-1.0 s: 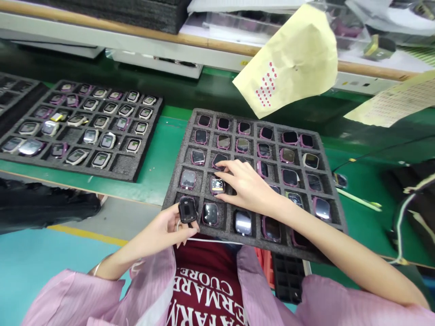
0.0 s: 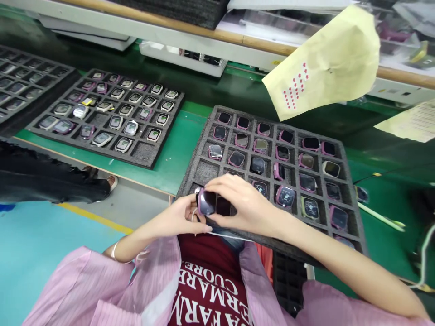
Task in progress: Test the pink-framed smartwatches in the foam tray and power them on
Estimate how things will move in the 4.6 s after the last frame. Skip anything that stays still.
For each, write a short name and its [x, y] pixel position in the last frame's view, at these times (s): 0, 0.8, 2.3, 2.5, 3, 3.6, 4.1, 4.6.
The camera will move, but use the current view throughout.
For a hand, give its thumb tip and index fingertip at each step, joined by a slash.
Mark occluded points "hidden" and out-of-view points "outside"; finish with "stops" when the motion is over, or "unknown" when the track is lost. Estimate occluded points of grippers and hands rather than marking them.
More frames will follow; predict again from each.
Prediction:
black charging dock with white cable: [199, 197] hidden hidden hidden hidden hidden hidden [213, 199]
pink-framed smartwatch: [207, 202] [206, 207] [218, 194] [218, 194] [216, 195] [216, 195] [216, 196] [225, 159]
left hand: [213, 229]/[210, 208] [214, 214]/[212, 208] [228, 203]/[220, 201] [227, 200]/[220, 200] [224, 198]/[224, 196] [223, 199]/[223, 195] [223, 199]/[222, 195] [225, 218]/[223, 208]
right hand: [214, 205]/[207, 191] [210, 217]/[206, 196] [218, 203]/[211, 182] [217, 202]/[211, 184] [214, 202]/[211, 184] [216, 201]/[211, 183] [215, 202]/[210, 184] [217, 173]/[218, 157]

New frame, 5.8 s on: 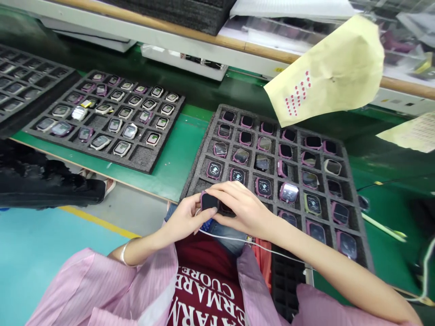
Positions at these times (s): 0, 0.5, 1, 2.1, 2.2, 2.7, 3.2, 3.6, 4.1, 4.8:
black charging dock with white cable: hidden hidden hidden hidden hidden hidden [211, 235] [215, 210] hidden hidden
pink-framed smartwatch: [209, 202] [208, 205] [208, 206] [209, 206] [207, 207] [206, 207] [205, 193] stops
pink-framed smartwatch: hidden hidden hidden hidden hidden hidden hidden [229, 203] [233, 206] [228, 211]
left hand: [220, 209]/[217, 205] [217, 210]/[216, 206] [216, 211]/[215, 207] [216, 215]/[216, 204] [216, 219]/[216, 204] [215, 213]/[213, 210] [219, 259]/[214, 245] [227, 231]/[224, 218] [243, 219]/[238, 208] [234, 216]/[235, 207]
right hand: [214, 211]/[204, 196] [212, 213]/[207, 195] [211, 213]/[206, 195] [210, 217]/[205, 197] [209, 218]/[204, 197] [209, 215]/[202, 199] [207, 203]/[204, 185] [233, 210]/[231, 199] [236, 215]/[230, 199] [230, 221]/[228, 200]

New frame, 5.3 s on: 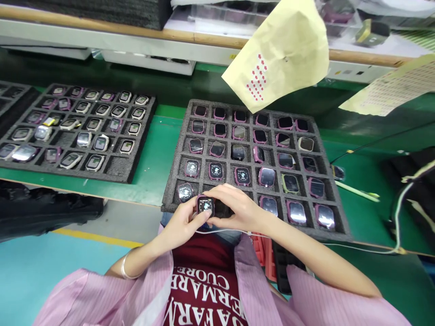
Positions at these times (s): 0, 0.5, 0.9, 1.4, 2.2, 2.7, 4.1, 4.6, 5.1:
black charging dock with white cable: hidden [195, 211] [227, 208] [235, 205] hidden hidden [226, 210] [248, 207] [254, 210]
pink-framed smartwatch: [205, 206] [212, 201] hidden hidden [216, 200] stops
pink-framed smartwatch: hidden hidden [235, 211] [252, 203] [227, 208] [228, 210] [236, 210] [238, 207] [240, 204]
left hand: [212, 210]/[213, 204] [207, 223]/[203, 214] [244, 231]/[231, 213] [246, 230]/[239, 212] [239, 212]/[236, 211] [238, 212]/[234, 213] [241, 226]/[236, 210] [261, 223]/[257, 209] [277, 239]/[266, 220]
right hand: [208, 219]/[204, 196] [219, 215]/[217, 193] [240, 223]/[243, 207] [254, 220]/[249, 193] [227, 221]/[225, 195] [227, 227]/[225, 195] [238, 222]/[240, 198] [274, 220]/[271, 202] [276, 225]/[274, 206]

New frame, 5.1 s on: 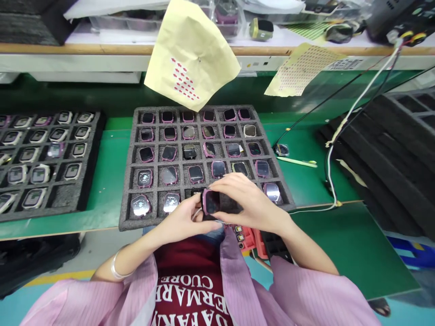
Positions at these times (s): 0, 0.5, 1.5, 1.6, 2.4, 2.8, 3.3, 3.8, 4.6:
black charging dock with white cable: [202, 201] hidden hidden hidden hidden hidden [210, 210] [231, 200] hidden
pink-framed smartwatch: [211, 201] [205, 201] [204, 204] [204, 204] [207, 208] [207, 208] [228, 195] hidden hidden
pink-framed smartwatch: [247, 194] [247, 194] [247, 194] [247, 194] [247, 194] [247, 194] [247, 194] [247, 197] [231, 200]
left hand: [220, 223]/[215, 208] [215, 210]/[215, 205] [214, 208]/[213, 207] [213, 209]/[213, 207] [215, 214]/[212, 212] [214, 214]/[214, 211] [220, 225]/[218, 214] [245, 217]/[241, 206] [244, 207]/[237, 199]
right hand: [217, 211]/[212, 194] [210, 209]/[204, 196] [206, 213]/[202, 193] [206, 215]/[202, 193] [208, 219]/[205, 199] [210, 219]/[206, 200] [226, 206]/[226, 185] [253, 205]/[247, 188] [235, 207]/[229, 192]

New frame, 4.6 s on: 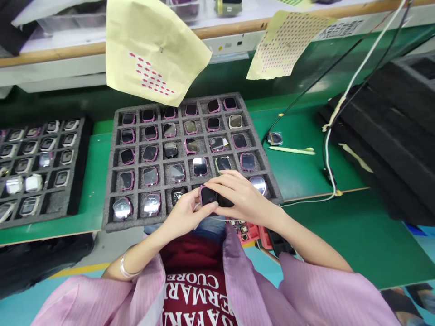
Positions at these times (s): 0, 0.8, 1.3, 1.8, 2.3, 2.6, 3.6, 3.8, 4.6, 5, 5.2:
black charging dock with white cable: hidden hidden hidden [219, 195] [222, 196] hidden hidden hidden [220, 203] [218, 183] [237, 193]
pink-framed smartwatch: [209, 197] [209, 201] [211, 203] [232, 181] stops
pink-framed smartwatch: [258, 185] [258, 185] [258, 185] [258, 188] [260, 193] [222, 198] [220, 203] [221, 205] [245, 196] [259, 175] [259, 175]
left hand: [218, 203]/[217, 196] [216, 206]/[219, 200] [220, 215]/[220, 200] [232, 216]/[231, 201] [236, 225]/[235, 204] [232, 211]/[229, 199] [229, 211]/[229, 206] [228, 213]/[230, 206] [235, 222]/[232, 212] [237, 220]/[243, 202] [264, 275]/[255, 197]
right hand: [210, 205]/[204, 189] [209, 214]/[205, 191] [213, 217]/[208, 194] [251, 201]/[244, 182] [252, 208]/[252, 185] [219, 210]/[217, 193] [218, 220]/[217, 195] [219, 219]/[217, 196] [243, 213]/[246, 188] [253, 232]/[251, 205] [266, 257]/[247, 232]

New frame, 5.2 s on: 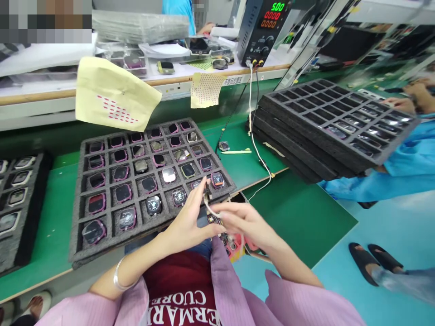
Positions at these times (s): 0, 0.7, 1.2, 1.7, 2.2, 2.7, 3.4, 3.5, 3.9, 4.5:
black charging dock with white cable: [207, 192] [221, 172] [233, 155] stops
pink-framed smartwatch: [94, 232] [94, 232] [94, 232] [97, 206] [86, 202] [103, 195] [111, 198] stops
pink-framed smartwatch: [126, 219] [126, 219] [126, 219] [126, 196] [124, 181] [126, 182] [129, 185] stops
gray foam tray of smartwatches: [152, 174] [154, 169] [154, 159] stops
left hand: [220, 224]/[206, 176] [89, 235]/[71, 218] [99, 211]/[82, 201] [105, 206]/[102, 200] [86, 193]/[102, 183] [115, 193]/[115, 181] [120, 196]/[117, 180] stops
right hand: [221, 215]/[209, 207] [214, 168]/[211, 162] [154, 182]/[151, 180] [123, 200]/[127, 193] [120, 179]/[124, 180] [128, 179]/[122, 171] [129, 179]/[123, 173] [129, 180]/[123, 173] stops

